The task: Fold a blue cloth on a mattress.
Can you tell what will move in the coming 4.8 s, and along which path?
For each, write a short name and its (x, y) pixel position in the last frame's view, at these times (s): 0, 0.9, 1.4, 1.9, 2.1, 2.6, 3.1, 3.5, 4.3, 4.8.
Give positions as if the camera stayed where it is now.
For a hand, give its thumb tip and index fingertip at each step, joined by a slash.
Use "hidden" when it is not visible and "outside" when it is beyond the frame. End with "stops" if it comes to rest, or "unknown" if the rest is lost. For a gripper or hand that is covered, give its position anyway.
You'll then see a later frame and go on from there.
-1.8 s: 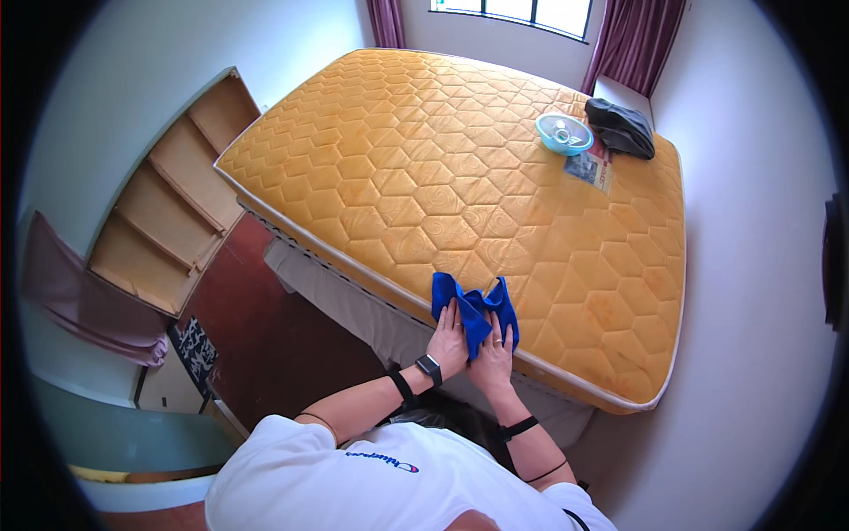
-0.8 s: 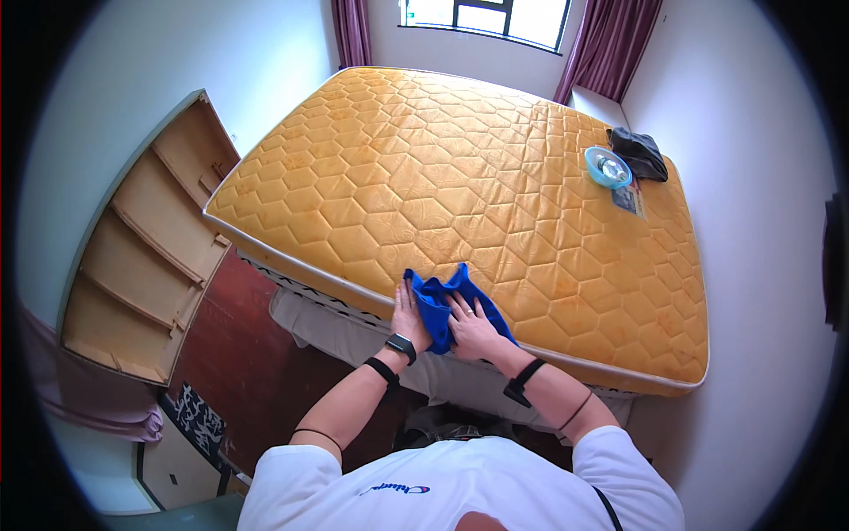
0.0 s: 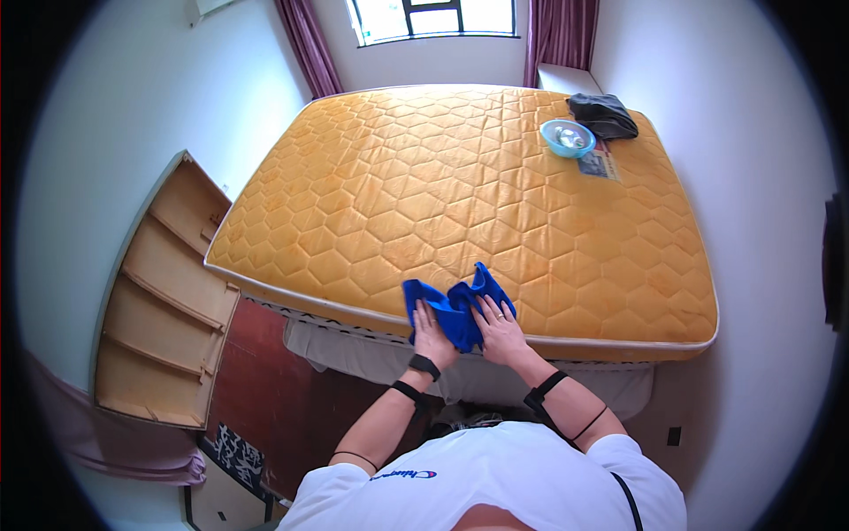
blue cloth: (458, 305) (530, 315) (475, 303) (385, 288) (377, 287) (437, 308) (473, 314) (432, 293) (351, 282) (392, 294)
left hand: (457, 340)/(438, 309) (532, 345)/(532, 315) (462, 329)/(460, 300) (377, 312)/(367, 290) (374, 310)/(360, 289) (442, 334)/(427, 311) (474, 342)/(463, 317) (423, 314)/(413, 287) (344, 297)/(330, 278) unknown
right hand: (485, 342)/(475, 308) (534, 351)/(541, 316) (462, 347)/(463, 303) (380, 324)/(368, 289) (379, 325)/(367, 293) (450, 343)/(441, 316) (485, 354)/(479, 317) (431, 336)/(421, 290) (350, 312)/(341, 281) (398, 330)/(387, 303)

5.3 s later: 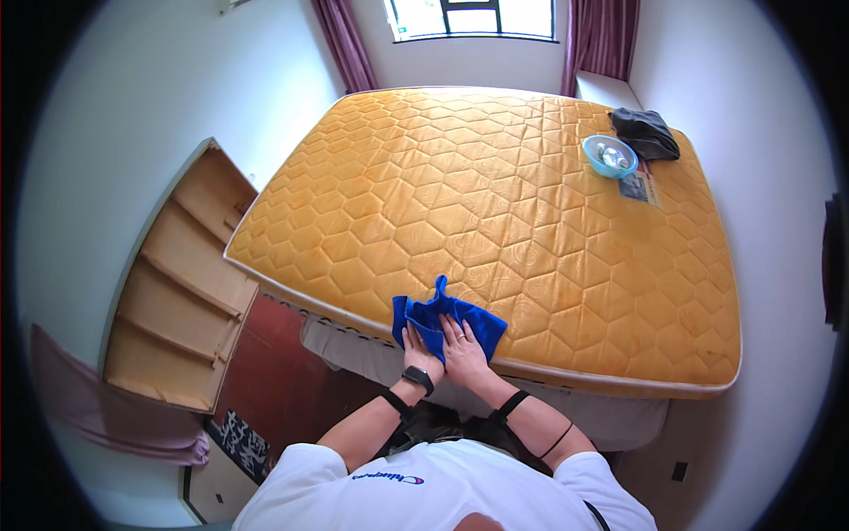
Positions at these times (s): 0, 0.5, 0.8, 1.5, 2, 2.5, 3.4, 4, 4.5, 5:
blue cloth: (447, 320) (399, 294) (381, 289) (379, 287) (434, 308) (527, 339) (503, 310) (412, 275) (493, 304) (568, 330)
left hand: (442, 353)/(432, 326) (389, 321)/(383, 287) (368, 323)/(368, 275) (365, 319)/(367, 279) (423, 345)/(426, 306) (510, 366)/(529, 334) (481, 332)/(483, 302) (404, 310)/(391, 271) (491, 339)/(488, 303) (553, 368)/(562, 333)
right hand: (444, 358)/(442, 327) (386, 323)/(386, 289) (365, 320)/(369, 275) (361, 320)/(366, 280) (419, 344)/(426, 309) (515, 358)/(525, 335) (486, 348)/(489, 305) (405, 313)/(393, 269) (489, 346)/(486, 302) (548, 370)/(556, 329)

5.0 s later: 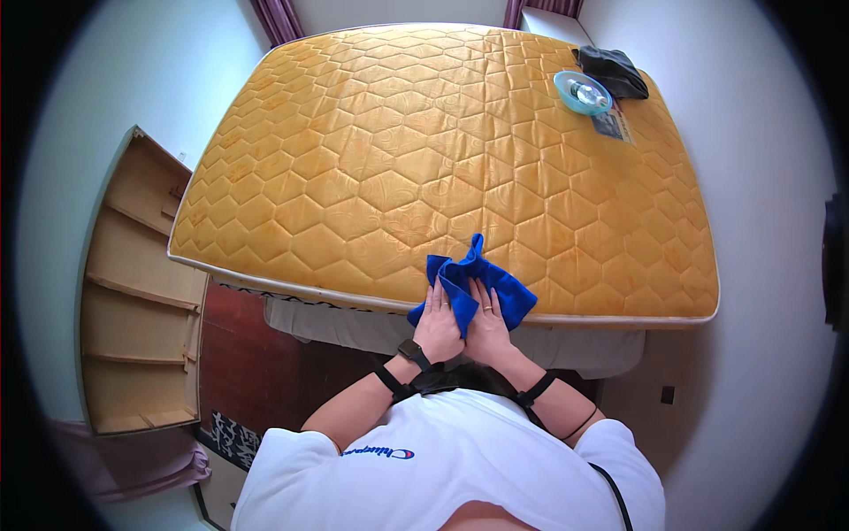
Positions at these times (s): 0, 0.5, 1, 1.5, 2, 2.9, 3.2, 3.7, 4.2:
blue cloth: (471, 287) (400, 262) (333, 210) (364, 234) (482, 272) (574, 247) (568, 264) (579, 280) (636, 268)
left hand: (459, 330)/(464, 291) (380, 290)/(377, 257) (310, 228)/(301, 201) (347, 255)/(335, 225) (454, 305)/(457, 265) (548, 240)/(567, 224) (547, 254)/(562, 231) (550, 288)/(570, 263) (619, 267)/(633, 249)
right hand: (453, 332)/(455, 287) (378, 301)/(373, 257) (309, 235)/(311, 203) (345, 263)/(348, 228) (459, 309)/(467, 274) (552, 249)/(583, 231) (548, 265)/(580, 250) (558, 292)/(583, 272) (633, 276)/(653, 259)

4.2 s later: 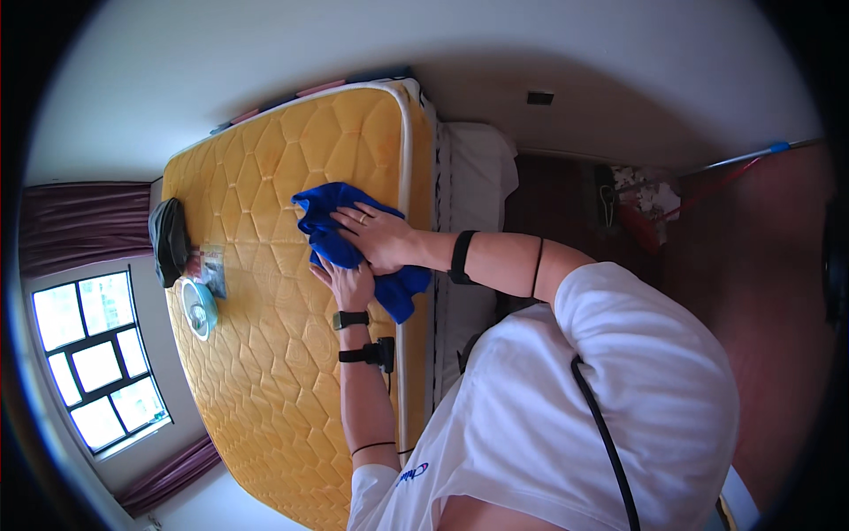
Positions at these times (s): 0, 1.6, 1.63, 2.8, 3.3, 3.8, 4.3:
blue cloth: (356, 243) (366, 228) (362, 226) (397, 392) (360, 404) (272, 447) (350, 382)
left hand: (359, 259)/(336, 235) (388, 269)/(357, 261) (388, 266)/(355, 257) (391, 422)/(381, 419) (354, 463)/(353, 460) (307, 508)/(303, 508) (400, 449)/(396, 451)
right hand: (361, 266)/(337, 230) (378, 260)/(346, 232) (373, 254)/(343, 224) (374, 392)/(349, 384) (287, 340)/(282, 341) (204, 317)/(197, 320) (386, 249)/(376, 253)

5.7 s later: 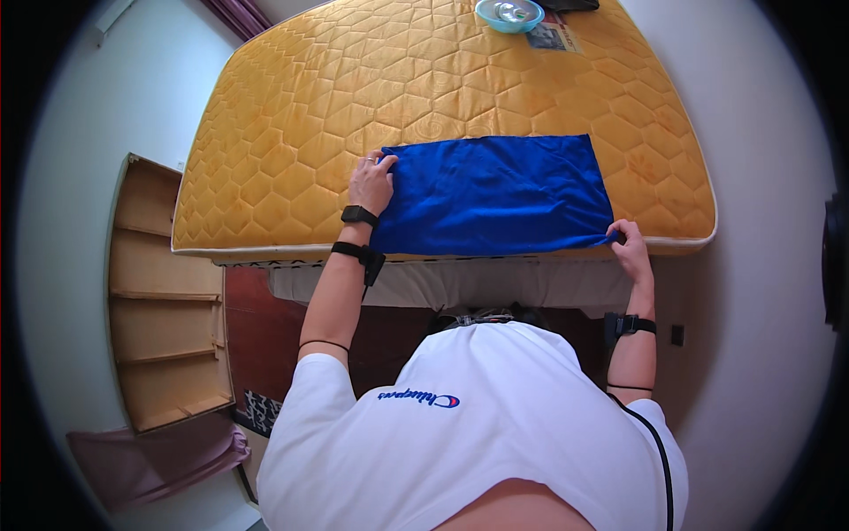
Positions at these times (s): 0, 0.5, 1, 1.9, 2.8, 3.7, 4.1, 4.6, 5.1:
blue cloth: (491, 195) (495, 194) (491, 194) (482, 196) (470, 190) (471, 172) (417, 180) (378, 186) (393, 181)
left hand: (389, 174)/(392, 157) (380, 171)/(368, 156) (360, 172)/(356, 163) (376, 259)/(358, 260) (322, 211)/(336, 219) (367, 201)/(359, 204) (366, 205)/(356, 194) (376, 215)/(364, 195) (377, 213)/(369, 192)
right hand: (614, 242)/(610, 233) (617, 245)/(608, 230) (613, 242)/(606, 227) (615, 249)/(608, 238) (612, 178)/(609, 179) (590, 167)/(600, 173) (445, 122)/(458, 120) (418, 190)/(423, 164) (452, 159)/(463, 155)

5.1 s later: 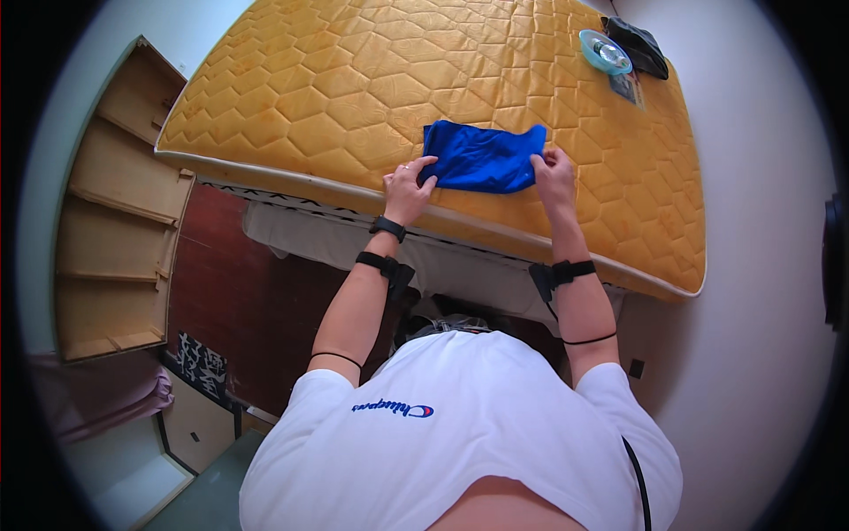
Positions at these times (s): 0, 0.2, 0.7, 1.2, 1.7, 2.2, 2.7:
blue cloth: (483, 157) (452, 148) (453, 155) (506, 159) (690, 192) (659, 215) (648, 210)
left hand: (434, 180)/(433, 156) (431, 183)/(423, 154) (436, 169)/(416, 165) (478, 156)/(472, 167) (649, 176)/(640, 176) (654, 196)/(655, 170) (623, 235)/(631, 206)
right hand: (527, 157)/(534, 157) (449, 155)/(457, 138) (471, 171)/(488, 152) (501, 183)/(515, 151) (665, 225)/(680, 206) (633, 244)/(643, 219) (635, 268)/(645, 252)

